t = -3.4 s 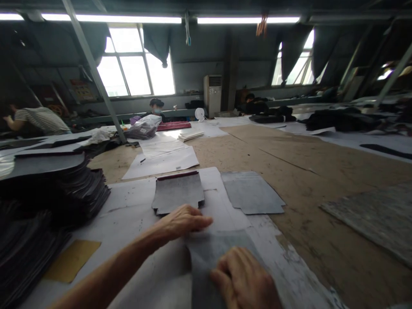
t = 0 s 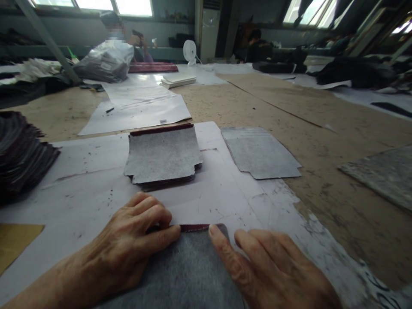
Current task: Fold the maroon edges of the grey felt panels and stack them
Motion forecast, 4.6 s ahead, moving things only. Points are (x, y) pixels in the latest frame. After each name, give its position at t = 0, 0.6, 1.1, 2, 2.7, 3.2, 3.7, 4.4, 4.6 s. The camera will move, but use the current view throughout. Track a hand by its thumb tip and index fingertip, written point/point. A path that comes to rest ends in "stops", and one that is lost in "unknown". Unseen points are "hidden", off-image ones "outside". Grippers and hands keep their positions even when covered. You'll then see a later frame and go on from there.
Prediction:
grey felt panel with maroon edge: (187, 276) (189, 271) (189, 270) (164, 298) (149, 307) (147, 303) (156, 290) (135, 295) (137, 293)
left hand: (156, 232)/(183, 234) (160, 235)/(182, 235) (159, 235)/(183, 235) (160, 235)/(177, 240) (142, 230)/(161, 233) (132, 239)/(154, 242) (128, 238)/(150, 243) (114, 231)/(128, 244) (117, 240)/(118, 252)
right hand: (242, 260)/(213, 229) (238, 257)/(216, 227) (240, 256)/(216, 227) (224, 247)/(200, 228) (216, 248)/(186, 226) (197, 244)/(178, 226) (209, 242)/(192, 225) (167, 242)/(148, 231) (170, 238)/(147, 233)

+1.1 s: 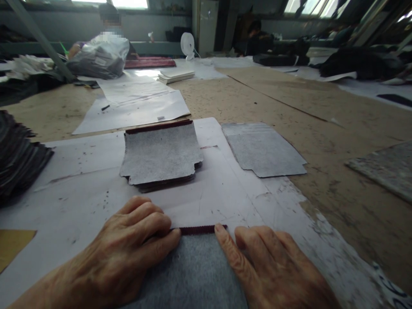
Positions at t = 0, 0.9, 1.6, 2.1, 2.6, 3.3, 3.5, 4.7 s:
grey felt panel with maroon edge: (190, 278) outside outside outside (155, 301) (131, 308) (133, 305) (154, 304)
left hand: (157, 240)/(183, 239) (158, 241)/(176, 246) (139, 236)/(159, 238) (129, 245)/(152, 247) (124, 244)/(148, 249) (109, 238)/(124, 250) (112, 247)/(113, 260) (135, 290)/(159, 269)
right hand: (245, 262)/(218, 230) (227, 254)/(201, 233) (219, 255)/(185, 230) (198, 250)/(177, 230) (210, 248)/(192, 229) (166, 249)/(145, 236) (169, 244)/(144, 239) (187, 267)/(161, 237)

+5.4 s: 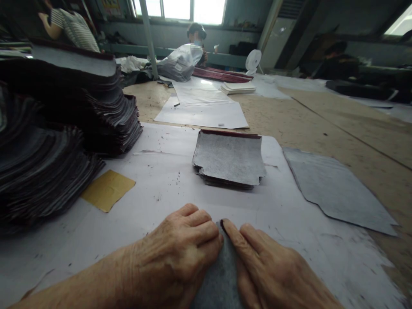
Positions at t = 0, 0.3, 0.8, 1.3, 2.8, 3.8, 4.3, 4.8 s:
grey felt panel with maroon edge: (220, 276) (220, 280) (214, 308) outside (245, 296) (249, 175) (231, 160) (239, 160)
left hand: (211, 266)/(221, 258) (210, 268)/(220, 258) (212, 262)/(225, 259) (217, 252)/(243, 242) (217, 225)/(215, 233) (220, 127)/(210, 137) (206, 125)/(208, 123) (234, 160)/(237, 152)
right hand: (247, 263)/(225, 225) (244, 266)/(220, 224) (252, 265)/(254, 263) (247, 265)/(236, 245) (305, 280)/(303, 301) (281, 139)/(287, 143) (253, 134)/(256, 135) (293, 148)/(292, 151)

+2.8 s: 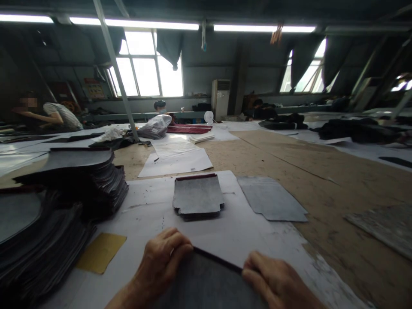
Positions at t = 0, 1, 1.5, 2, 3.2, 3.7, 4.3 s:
grey felt panel with maroon edge: (207, 285) (205, 206) (199, 197) (203, 196) (199, 197) stops
stack of flat grey felt panels: (270, 198) (270, 198) (270, 198) (270, 198) hidden (321, 264) (324, 271)
left hand: (188, 246)/(190, 255) (183, 179)/(179, 186) (178, 176)/(179, 174) (201, 197)/(203, 190) (225, 258)/(231, 249) (227, 261)/(234, 252) (271, 294)/(285, 281)
right hand: (246, 267)/(250, 284) (220, 178)/(224, 180) (210, 175)/(213, 175) (236, 179)/(238, 181) unknown

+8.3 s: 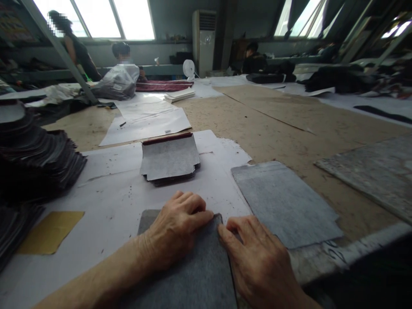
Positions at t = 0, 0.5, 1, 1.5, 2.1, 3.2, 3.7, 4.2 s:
grey felt panel with maroon edge: (187, 268) (189, 268) (189, 267) (189, 267) (182, 267) (168, 273) (163, 268) (151, 263)
left hand: (203, 216)/(217, 219) (206, 221)/(221, 220) (213, 226)/(221, 223) (211, 224)/(221, 221) (176, 216)/(196, 215) (180, 223)/(191, 222) (151, 223)/(168, 220) (145, 221)/(160, 220)
right hand: (233, 237)/(218, 232) (235, 240)/(218, 233) (234, 240)/(217, 232) (230, 232)/(220, 214) (237, 239)/(217, 222) (203, 227)/(190, 222) (201, 228)/(182, 215) (171, 229)/(163, 222)

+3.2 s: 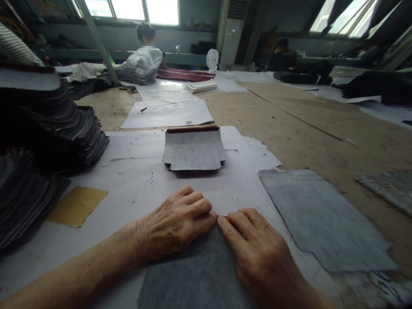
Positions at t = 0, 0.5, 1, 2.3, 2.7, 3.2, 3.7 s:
grey felt panel with maroon edge: (196, 273) (187, 266) (168, 257) (162, 251) (168, 257) (181, 219) (218, 176)
left hand: (207, 222)/(217, 222) (177, 216)/(194, 216) (170, 213)/(185, 214) (150, 219)/(156, 229) (156, 222)/(157, 227) (163, 195)/(163, 205) (169, 137)/(163, 156)
right hand: (239, 232)/(219, 222) (233, 231)/(210, 213) (201, 227)/(189, 216) (211, 229)/(165, 210) (203, 213)/(199, 213) (220, 204)/(218, 216) (256, 128)/(266, 143)

